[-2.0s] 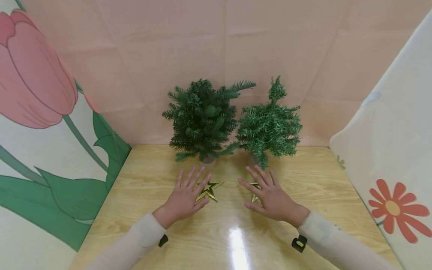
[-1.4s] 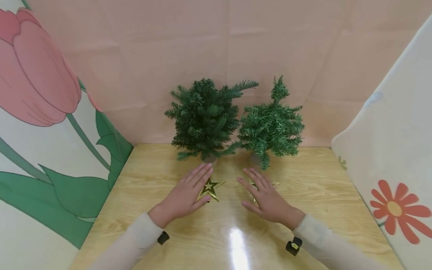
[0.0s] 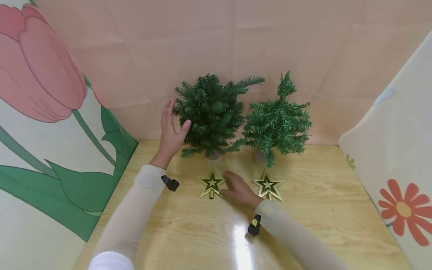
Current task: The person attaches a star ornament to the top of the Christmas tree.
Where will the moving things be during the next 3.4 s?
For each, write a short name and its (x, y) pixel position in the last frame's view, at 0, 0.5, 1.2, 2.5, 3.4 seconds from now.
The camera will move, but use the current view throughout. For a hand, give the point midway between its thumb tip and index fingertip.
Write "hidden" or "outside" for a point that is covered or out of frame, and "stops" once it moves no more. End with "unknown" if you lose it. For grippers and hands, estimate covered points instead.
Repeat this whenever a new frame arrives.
gold star tree topper: (213, 184) (213, 184) (214, 184) (216, 187) (222, 160)
right hand: (231, 181) (227, 183) (228, 186) (232, 180) (238, 152)

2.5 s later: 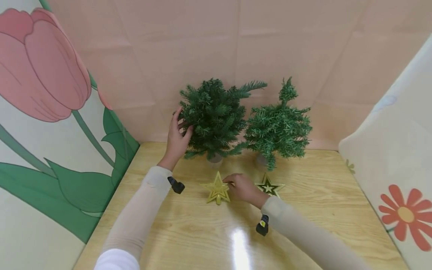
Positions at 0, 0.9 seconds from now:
gold star tree topper: (218, 189) (226, 161)
right hand: (233, 183) (241, 154)

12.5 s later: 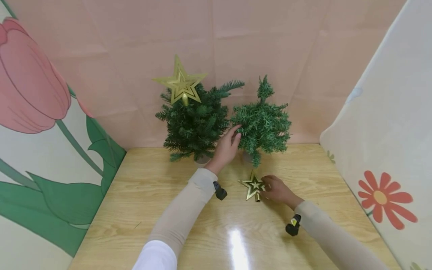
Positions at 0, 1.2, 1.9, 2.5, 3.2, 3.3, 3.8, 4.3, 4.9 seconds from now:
gold star tree topper: (255, 186) (257, 184) (256, 182) (257, 180) (262, 164) (265, 160) (273, 141) (285, 118) (293, 92)
right hand: (269, 185) (270, 191) (274, 183) (275, 177) (282, 163) (285, 159) (295, 139) (307, 115) (316, 91)

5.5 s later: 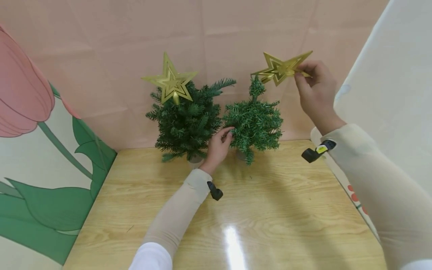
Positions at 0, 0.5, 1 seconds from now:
gold star tree topper: (281, 69) (273, 53) (271, 43)
right hand: (304, 69) (298, 47) (294, 35)

